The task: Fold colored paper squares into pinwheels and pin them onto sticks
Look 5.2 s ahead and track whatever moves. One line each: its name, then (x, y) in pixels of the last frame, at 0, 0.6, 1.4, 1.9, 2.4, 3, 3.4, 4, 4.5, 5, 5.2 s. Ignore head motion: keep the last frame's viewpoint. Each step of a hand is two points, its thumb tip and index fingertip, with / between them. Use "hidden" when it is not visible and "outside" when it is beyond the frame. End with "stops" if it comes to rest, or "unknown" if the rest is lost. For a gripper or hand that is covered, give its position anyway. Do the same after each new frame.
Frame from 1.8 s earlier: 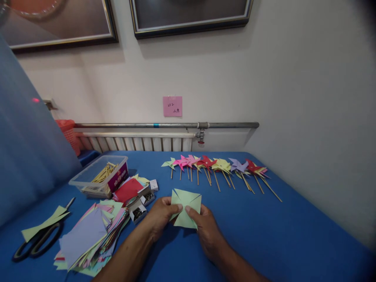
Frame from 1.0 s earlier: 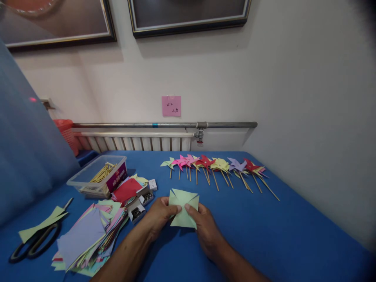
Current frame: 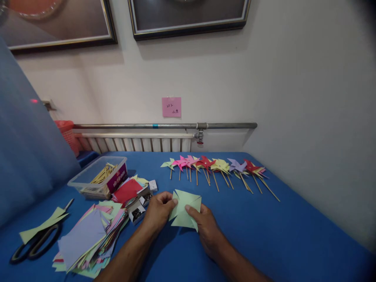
light green paper square: (185, 208) (185, 208) (185, 207) (185, 207) (185, 209) (186, 207) (185, 207) (181, 206) (178, 204) stops
left hand: (182, 199)/(174, 204) (179, 194)/(173, 202) (174, 190)/(172, 201) (174, 190)/(172, 199) (177, 193)/(173, 200) (179, 196)/(174, 199) (182, 198)/(175, 201) (182, 200)/(179, 203) stops
right hand: (184, 203)/(181, 200) (184, 203)/(180, 203) (184, 202)/(181, 202) (184, 202)/(181, 203) (184, 203)/(181, 202) (184, 202)/(181, 203) (185, 201)/(181, 203) (186, 200)/(182, 203) (185, 200)/(187, 211) (186, 200)/(188, 212) (185, 199)/(186, 207)

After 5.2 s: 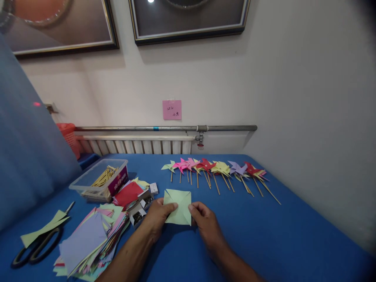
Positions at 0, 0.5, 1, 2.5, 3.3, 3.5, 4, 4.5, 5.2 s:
light green paper square: (177, 206) (176, 202) (187, 202) (186, 210) (185, 213) (186, 214) (190, 214) stops
left hand: (183, 205)/(179, 205) (177, 200)/(174, 206) (185, 216)/(190, 209) (181, 202)/(176, 203) (178, 203)/(177, 206) (176, 204)/(179, 207) (177, 208)/(185, 210) (179, 208)/(184, 210) (180, 210)/(187, 210)
right hand: (186, 202)/(187, 211) (182, 208)/(182, 206) (184, 208)/(182, 201) (186, 205)/(181, 203) (186, 204)/(180, 206) (185, 205)/(180, 207) (187, 204)/(182, 207) (186, 205)/(183, 208) (184, 207)/(183, 205)

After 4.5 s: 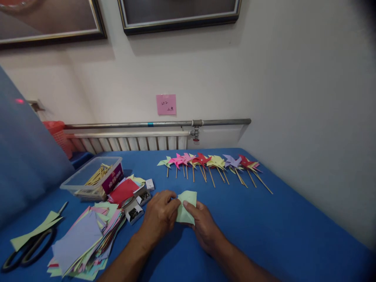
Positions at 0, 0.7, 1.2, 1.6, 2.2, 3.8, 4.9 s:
light green paper square: (186, 207) (186, 206) (182, 206) (182, 206) (181, 206) (180, 212) (177, 215)
left hand: (175, 202)/(180, 204) (176, 204)/(183, 203) (180, 202)/(176, 207) (179, 202)/(175, 207) (182, 202)/(174, 206) (175, 194)/(172, 204) (179, 215)/(172, 213)

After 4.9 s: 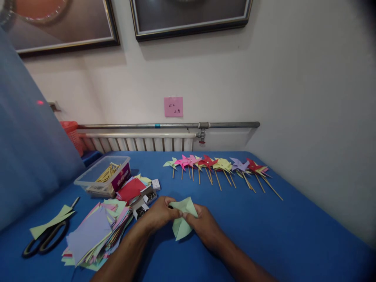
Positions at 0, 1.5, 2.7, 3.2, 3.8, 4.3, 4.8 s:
light green paper square: (183, 215) (186, 199) (187, 199) (188, 200) (189, 202) stops
left hand: (185, 215)/(178, 214) (188, 199)/(184, 201) (189, 199)/(186, 200) (190, 200)/(186, 203) (183, 193)/(179, 199) (189, 206)/(186, 205) (192, 207)/(187, 203)
right hand: (180, 213)/(177, 213) (188, 201)/(184, 199) (190, 198)/(186, 196) (188, 199)/(184, 202) (187, 200)/(186, 199) stops

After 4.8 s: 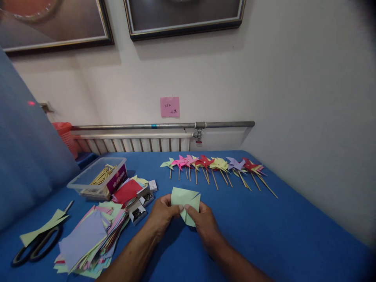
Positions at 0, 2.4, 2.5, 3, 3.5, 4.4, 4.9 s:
left hand: (188, 208)/(184, 204) (181, 205)/(185, 210) (180, 204)/(185, 210) (179, 204)/(183, 210) (179, 204)/(183, 209) (186, 202)/(178, 210) (186, 201)/(177, 211)

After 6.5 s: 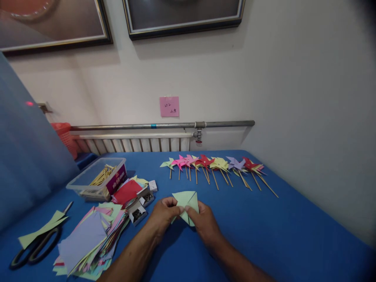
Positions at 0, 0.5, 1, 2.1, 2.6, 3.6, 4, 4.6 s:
light green paper square: (186, 207) (182, 208) (180, 215) (182, 203) stops
left hand: (187, 207)/(179, 209) (179, 206)/(177, 200) (175, 216)/(174, 212) (181, 207)/(180, 196) (187, 209)/(182, 199) stops
right hand: (183, 205)/(182, 206) (181, 208)/(178, 208) (182, 217)/(183, 222) (182, 204)/(176, 198) (183, 200)/(179, 200) (182, 202)/(179, 201) stops

